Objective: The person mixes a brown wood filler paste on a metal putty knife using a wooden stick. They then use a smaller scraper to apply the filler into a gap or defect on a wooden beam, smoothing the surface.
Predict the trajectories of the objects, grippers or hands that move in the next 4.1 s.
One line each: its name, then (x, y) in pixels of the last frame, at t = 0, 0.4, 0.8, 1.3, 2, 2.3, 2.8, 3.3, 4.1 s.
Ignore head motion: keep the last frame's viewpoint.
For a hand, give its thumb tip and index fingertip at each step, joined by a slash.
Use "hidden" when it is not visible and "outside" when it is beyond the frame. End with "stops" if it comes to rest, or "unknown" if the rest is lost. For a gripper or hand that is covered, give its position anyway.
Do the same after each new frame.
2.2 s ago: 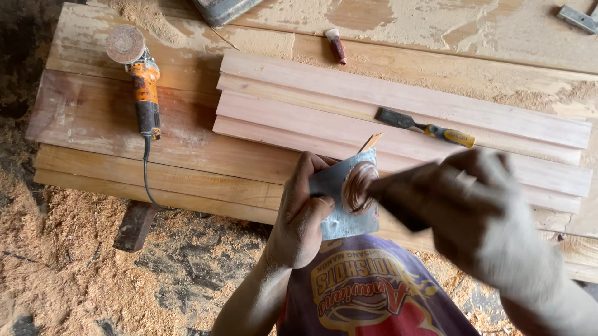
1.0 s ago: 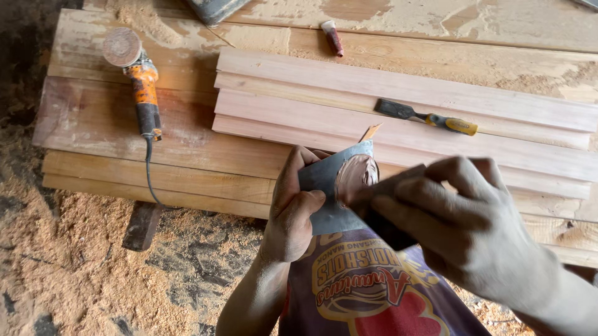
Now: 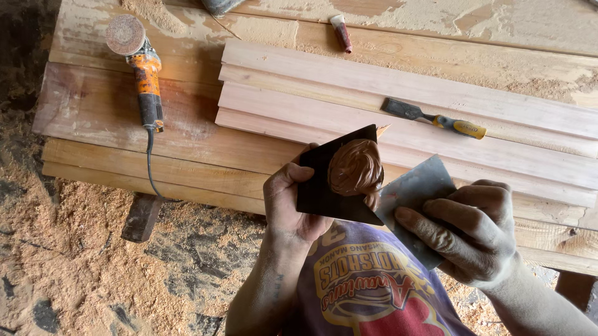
wide metal putty scraper blade: (341, 177) (337, 171) (362, 176) (355, 172) (347, 165) (344, 161) (367, 184) (377, 201) (370, 153)
metal putty scraper blade: (419, 205) (447, 198) (409, 197) (421, 207) (421, 184) (406, 218) (463, 168) (444, 171) (402, 174)
left hand: (305, 170)/(318, 146) (304, 165)/(317, 141) (330, 166)/(339, 148) (326, 164)/(333, 151) (327, 168)/(320, 152) (323, 164)/(317, 148) (339, 180)/(345, 157) (357, 192)/(370, 167) (374, 130)/(380, 148)
right hand: (399, 238)/(402, 212) (443, 207)/(451, 194) (422, 184)/(412, 166) (419, 197)/(414, 183) (433, 192)/(442, 178) (414, 233)/(426, 217) (470, 157)/(488, 139) (444, 159)/(458, 136) (408, 162)/(414, 152)

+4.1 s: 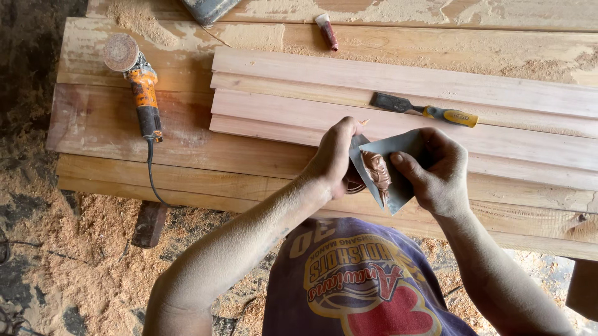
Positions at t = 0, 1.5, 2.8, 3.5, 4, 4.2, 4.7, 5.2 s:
wide metal putty scraper blade: (358, 149) (365, 142) (332, 126) (388, 150) (372, 144) (356, 134) (390, 145) (377, 146)
metal putty scraper blade: (392, 168) (408, 172) (421, 155) (434, 155) (420, 174) (412, 184) (447, 164) (437, 183)
left hand: (359, 126)/(368, 143) (341, 138)/(351, 114) (306, 125)/(316, 106) (365, 141)/(365, 128) (352, 136)/(353, 123) (332, 128)/(334, 117) (368, 142)/(361, 131) (358, 147)/(350, 138)
right hand: (397, 156)/(403, 146) (410, 180)/(407, 176) (427, 157)/(435, 137) (438, 120)/(423, 117) (422, 142)/(414, 145) (418, 147)/(412, 149) (449, 121)/(402, 123) (423, 139)/(399, 167)

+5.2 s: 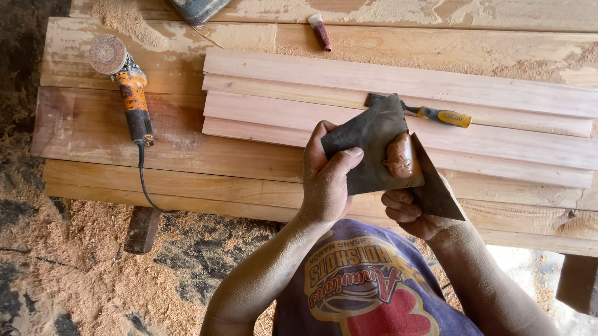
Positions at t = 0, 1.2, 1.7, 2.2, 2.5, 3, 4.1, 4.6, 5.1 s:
wide metal putty scraper blade: (374, 149) (342, 160) (353, 161) (354, 166) (308, 165) (307, 232) (328, 228) (317, 294) (356, 249)
metal putty scraper blade: (433, 185) (432, 182) (411, 189) (397, 211) (493, 254) outside (482, 285) (446, 240) (441, 234)
left hand: (355, 151)/(346, 142) (311, 149)/(339, 130) (330, 146)/(344, 136) (333, 150)/(348, 147) (281, 165)/(308, 141) (290, 218)/(313, 207) (323, 236)/(329, 219) (311, 291)/(316, 279) (341, 244)/(353, 247)
right hand: (418, 141)/(395, 170) (458, 191)/(455, 187) (435, 210)/(413, 192) (414, 216)/(399, 208) (499, 265)/(489, 249) outside (522, 283)/(484, 280) (455, 251)/(452, 240) (423, 244)/(433, 235)

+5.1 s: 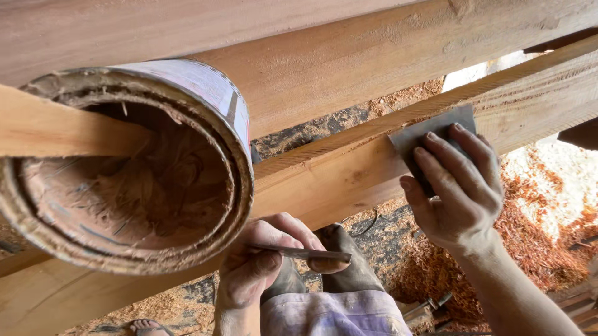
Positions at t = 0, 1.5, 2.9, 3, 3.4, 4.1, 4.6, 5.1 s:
wide metal putty scraper blade: (301, 254) (295, 263) (302, 247) (301, 247) (292, 240) (512, 130) (566, 121) (490, 102)
metal putty scraper blade: (432, 143) (433, 146) (441, 151) (445, 156) (378, 208) outside outside outside
left hand: (268, 261)/(294, 249) (260, 257)/(288, 248) (265, 243)/(286, 219) (264, 245)/(289, 222) (255, 240)/(276, 219) (496, 139)/(498, 131) (568, 145)/(555, 143) (469, 111)/(470, 106)
right hand: (404, 168)/(419, 149) (406, 175)/(412, 155) (422, 178)/(418, 157) (434, 173)/(430, 152) (391, 228)/(386, 203) outside outside (564, 117)/(580, 93)

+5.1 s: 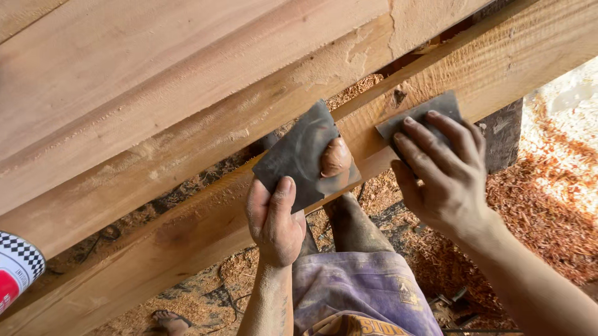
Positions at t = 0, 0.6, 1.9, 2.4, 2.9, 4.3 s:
wide metal putty scraper blade: (308, 161) (306, 164) (312, 177) (290, 190) (291, 193) (263, 201)
metal putty scraper blade: (420, 126) (397, 142) (414, 105) (422, 137) (431, 102) (409, 117)
left hand: (282, 176)/(289, 167) (282, 184)/(286, 157) (285, 191)/(289, 169) (262, 207)/(270, 187) (263, 208)/(266, 183) (239, 218)/(242, 188)
right hand: (394, 158)/(396, 137) (382, 169)/(387, 146) (405, 136)/(411, 116) (401, 174)/(393, 148) (412, 145)/(408, 122) (393, 147)/(395, 121)

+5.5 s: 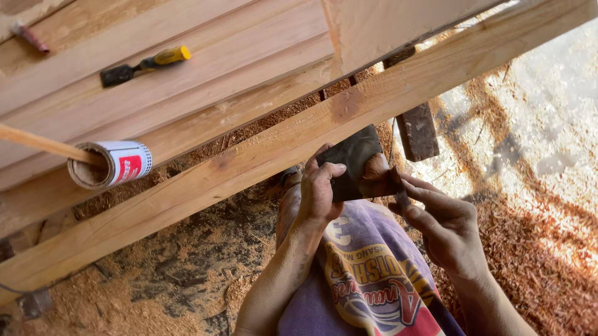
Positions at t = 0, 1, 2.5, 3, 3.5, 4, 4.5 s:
wide metal putty scraper blade: (355, 166) (314, 149) (115, 332) outside outside outside outside
metal putty scraper blade: (399, 189) (376, 177) outside outside outside outside (11, 309)
left hand: (338, 168)/(336, 143) (300, 159)/(294, 155) outside/(103, 333) outside outside outside outside
right hand: (410, 206)/(400, 181) (364, 152)/(363, 139) outside outside outside outside (13, 320)/(13, 309)

